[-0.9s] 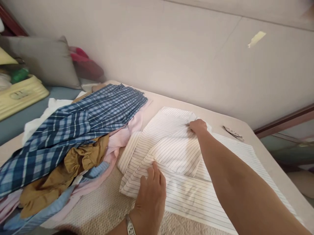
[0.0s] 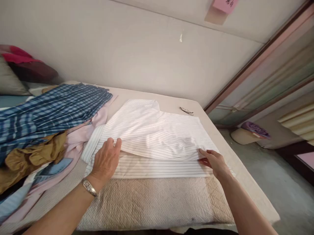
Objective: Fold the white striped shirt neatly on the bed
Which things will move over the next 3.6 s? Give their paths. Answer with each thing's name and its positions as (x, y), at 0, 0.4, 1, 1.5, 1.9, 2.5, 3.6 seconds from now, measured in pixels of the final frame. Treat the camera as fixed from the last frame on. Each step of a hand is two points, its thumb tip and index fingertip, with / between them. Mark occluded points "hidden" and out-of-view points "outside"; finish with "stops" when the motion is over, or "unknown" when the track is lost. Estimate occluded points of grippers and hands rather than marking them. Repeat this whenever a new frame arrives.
white striped shirt: (152, 139) (153, 139) (153, 139) (153, 139) (153, 139) (152, 140) (159, 141)
left hand: (115, 148)/(118, 145) (114, 148)/(116, 150) (115, 154)/(117, 156) (115, 155)/(117, 157) (114, 156)/(117, 158) (125, 150)/(125, 145) (137, 170)/(133, 152)
right hand: (198, 148)/(201, 151) (210, 151)/(214, 153) (207, 156)/(210, 162) (211, 163)/(214, 164) (214, 165)/(214, 166) (207, 150)/(209, 148) (175, 157)/(177, 144)

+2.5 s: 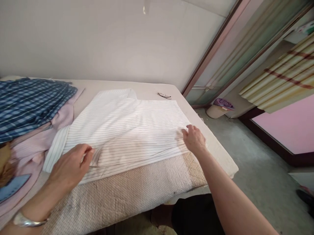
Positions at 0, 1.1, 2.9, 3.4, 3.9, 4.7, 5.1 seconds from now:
white striped shirt: (129, 132) (137, 131) (127, 132) (127, 132) (130, 132) (135, 131) (136, 130)
left hand: (97, 149)/(98, 144) (116, 166)/(109, 149) unknown
right hand: (183, 130)/(185, 127) (155, 143)/(156, 131) (188, 139)/(192, 141) (190, 142)/(192, 142) (190, 136)/(193, 135) (143, 143)/(145, 128) (136, 150)/(136, 135)

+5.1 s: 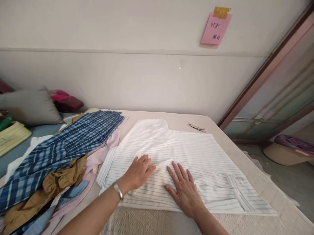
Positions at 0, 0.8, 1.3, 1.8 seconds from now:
white striped shirt: (169, 163) (160, 162) (154, 161) (158, 165)
left hand: (154, 167)/(152, 160) (140, 144)/(139, 139) (126, 138)/(134, 140) (129, 137)/(134, 137)

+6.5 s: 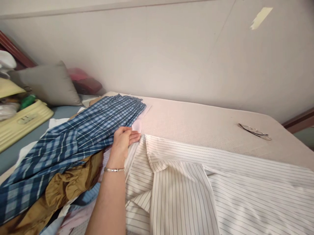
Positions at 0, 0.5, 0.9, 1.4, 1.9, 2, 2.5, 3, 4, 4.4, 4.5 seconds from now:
white striped shirt: (209, 196) (204, 202) (200, 197) (200, 191) (200, 195) (199, 194) (201, 192) (203, 192) (197, 197) (207, 202) (206, 200)
left hand: (133, 131)/(131, 129) (148, 138)/(146, 133) (147, 140)/(146, 134) (147, 139)/(145, 134) (148, 138)/(144, 134) (148, 138)/(144, 134) (165, 142)/(163, 135) (167, 152)/(163, 137) (171, 154)/(164, 138) stops

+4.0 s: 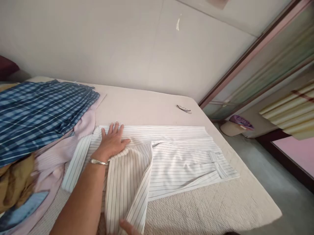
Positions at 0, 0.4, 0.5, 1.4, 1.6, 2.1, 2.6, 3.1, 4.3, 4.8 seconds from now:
left hand: (129, 137)/(123, 125) (129, 139)/(123, 125) (129, 139)/(123, 125) (123, 133)/(122, 139) (124, 136)/(123, 136) (120, 132)/(119, 133) (120, 131)/(118, 130) (120, 131)/(116, 126) (134, 141)/(129, 126) (115, 130)/(121, 122)

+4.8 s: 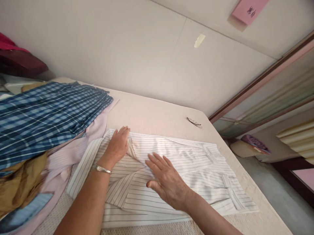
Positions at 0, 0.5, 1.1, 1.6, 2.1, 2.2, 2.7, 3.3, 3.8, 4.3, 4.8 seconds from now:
white striped shirt: (157, 175) (159, 172) (158, 177) (157, 175) (161, 174) (160, 174) (157, 172) (165, 173) (171, 169) (176, 173) (177, 173)
left hand: (125, 137)/(130, 129) (121, 131)/(126, 122) (120, 126)/(124, 124) (144, 146)/(137, 136) (144, 148)/(140, 136) (144, 149)/(141, 136) (143, 146)/(140, 135) (147, 147)/(141, 135) (219, 156)/(217, 154) (222, 156)/(218, 153) (216, 151)/(216, 152)
right hand: (147, 184)/(145, 160) (139, 158)/(142, 142) (140, 158)/(142, 142) (142, 158)/(142, 143) (175, 149)/(178, 138) (183, 149)/(186, 140) (237, 157)/(235, 153) (252, 173)/(250, 178) (238, 178)/(241, 180) (241, 176)/(238, 174) (243, 173)/(233, 161)

